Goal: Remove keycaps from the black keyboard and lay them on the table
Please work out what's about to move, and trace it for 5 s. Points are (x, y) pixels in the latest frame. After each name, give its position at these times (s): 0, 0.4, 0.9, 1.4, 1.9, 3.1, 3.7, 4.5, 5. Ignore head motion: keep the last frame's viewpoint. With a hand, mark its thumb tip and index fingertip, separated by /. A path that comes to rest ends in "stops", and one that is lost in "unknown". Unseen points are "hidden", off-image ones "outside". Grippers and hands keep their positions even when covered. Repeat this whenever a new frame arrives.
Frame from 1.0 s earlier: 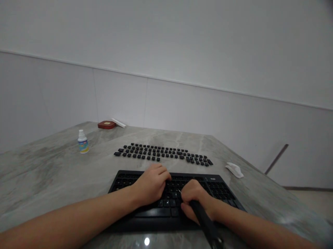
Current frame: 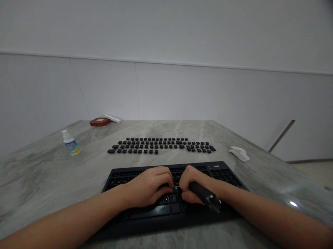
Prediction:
black keycap puller with wire loop: (199, 192) (189, 199) (193, 175) (191, 217) (187, 222) (183, 199) (180, 180) (189, 178) (189, 176)
left hand: (172, 189)/(172, 192) (169, 183)/(175, 188) (159, 184)/(173, 188) (162, 185)/(176, 191) (163, 187)/(176, 191) (170, 184)/(173, 188) (162, 183)/(169, 188) (162, 186)/(180, 191) (159, 190)/(185, 196)
right hand: (185, 198)/(199, 194) (186, 202)/(195, 202) (183, 187)/(195, 189) (190, 217)/(191, 215) (192, 223)/(191, 217) (186, 201)/(190, 203) (184, 190)/(190, 191) (183, 191)/(192, 191) (180, 187)/(191, 191)

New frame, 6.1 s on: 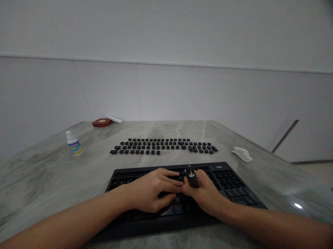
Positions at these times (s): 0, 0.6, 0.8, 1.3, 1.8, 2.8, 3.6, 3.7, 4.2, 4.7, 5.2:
black keycap puller with wire loop: (193, 178) (193, 178) (201, 175) (203, 176) (205, 177) (207, 179) stops
black keycap: hidden hidden hidden (178, 190) (177, 190) (177, 192) (168, 163) (167, 154) (163, 152) stops
left hand: (174, 196)/(188, 199) (177, 197)/(185, 197) (174, 190)/(187, 192) (174, 193)/(185, 189) (173, 195)/(179, 185) (180, 200)/(175, 197) (165, 165)/(172, 154) (166, 158)/(172, 147) (162, 154)/(167, 140) (158, 155)/(167, 142) (158, 154)/(165, 144)
right hand: (184, 186)/(194, 193) (182, 187)/(194, 194) (187, 182)/(200, 191) (187, 182)/(200, 189) (189, 182)/(201, 189) (189, 182)/(201, 190) (190, 181)/(204, 190) (190, 181)/(201, 189) (188, 182)/(202, 189) stops

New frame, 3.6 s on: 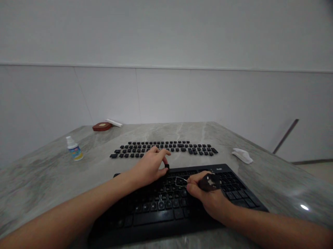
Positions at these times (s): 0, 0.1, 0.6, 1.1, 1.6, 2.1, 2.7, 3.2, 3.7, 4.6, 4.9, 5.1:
black keycap puller with wire loop: (206, 183) (206, 183) (205, 184) (205, 183) (204, 184) (204, 184) (204, 184) (203, 200) (207, 225) (208, 213) (207, 213) (208, 205)
black keycap: (167, 167) (167, 158) (163, 156) stops
left hand: (165, 169)/(172, 158) (165, 162)/(172, 150) (162, 157)/(167, 143) (158, 158)/(167, 146) (158, 157)/(165, 147) (159, 158)/(165, 148) (162, 158)/(167, 149) (172, 170)/(178, 160) (168, 198)/(179, 192) (176, 219)/(182, 203) (176, 217)/(185, 204) (176, 218)/(185, 204)
right hand: (189, 185)/(203, 194) (189, 185)/(201, 194) (187, 186)/(202, 193) (189, 186)/(203, 193) (187, 187)/(203, 194) (187, 187)/(203, 195) (185, 186)/(203, 195) (190, 194)/(197, 202) (207, 224)/(210, 224) (208, 209)/(211, 208) (194, 202)/(190, 200) (196, 196)/(198, 194)

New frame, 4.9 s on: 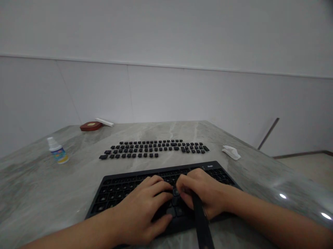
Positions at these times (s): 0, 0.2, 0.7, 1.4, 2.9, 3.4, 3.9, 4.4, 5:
black keycap puller with wire loop: (198, 210) (199, 202) (201, 216) (185, 189) (179, 181) (179, 183) (178, 190) (176, 202) (178, 189)
right hand: (186, 200)/(182, 199) (187, 194)/(189, 192) (187, 229)/(193, 207) (183, 194)/(189, 192) (181, 188)/(187, 196) (182, 190)/(187, 196) (185, 193)/(185, 193) (186, 201)/(184, 195) (186, 193)/(186, 197)

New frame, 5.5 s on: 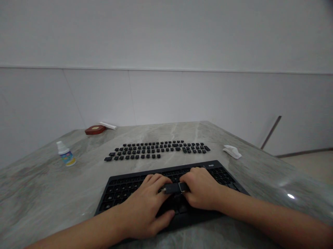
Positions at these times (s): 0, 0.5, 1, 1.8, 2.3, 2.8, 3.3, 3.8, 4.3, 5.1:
black keycap puller with wire loop: (178, 188) (180, 193) (183, 182) (181, 183) (181, 179) (188, 173) (189, 175) (194, 176) (191, 177) (191, 179)
left hand: (169, 214)/(177, 197) (167, 215)/(179, 197) (168, 214)/(179, 197) (170, 210)/(178, 193) (171, 211)/(179, 194) (169, 202)/(184, 188) (170, 204)/(183, 189) (170, 202)/(186, 190) (169, 201)/(180, 191) (166, 155)/(167, 155)
right hand: (185, 190)/(187, 193) (187, 193)/(186, 192) (184, 187)/(191, 193) (186, 188)/(185, 191) (184, 189)/(182, 190) (185, 186)/(181, 185) (185, 187)/(184, 191) (187, 187)/(185, 192) (179, 185)/(178, 192) (176, 181)/(174, 184)

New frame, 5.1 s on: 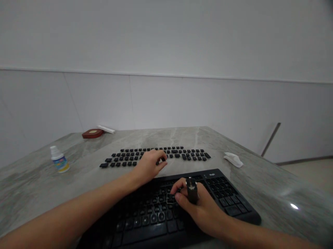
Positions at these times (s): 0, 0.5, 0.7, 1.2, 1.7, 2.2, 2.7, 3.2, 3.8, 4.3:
black keycap puller with wire loop: (191, 192) (188, 200) (187, 202) (186, 207) (185, 210) (184, 213) (184, 217) stops
black keycap: (163, 160) (169, 167) (168, 170) (167, 167) (171, 167) (169, 167) (168, 165) (164, 163) stops
left hand: (165, 164)/(166, 164) (169, 171)/(169, 169) (169, 172)/(168, 170) (165, 169)/(171, 161) (170, 169)/(175, 166) (168, 168)/(170, 168) (168, 168)/(169, 166) (163, 164)/(168, 155) stops
right hand: (175, 195)/(173, 198) (176, 199)/(174, 205) (176, 202)/(173, 207) (181, 210)/(173, 209) (183, 212)/(173, 211) (185, 214)/(173, 213) stops

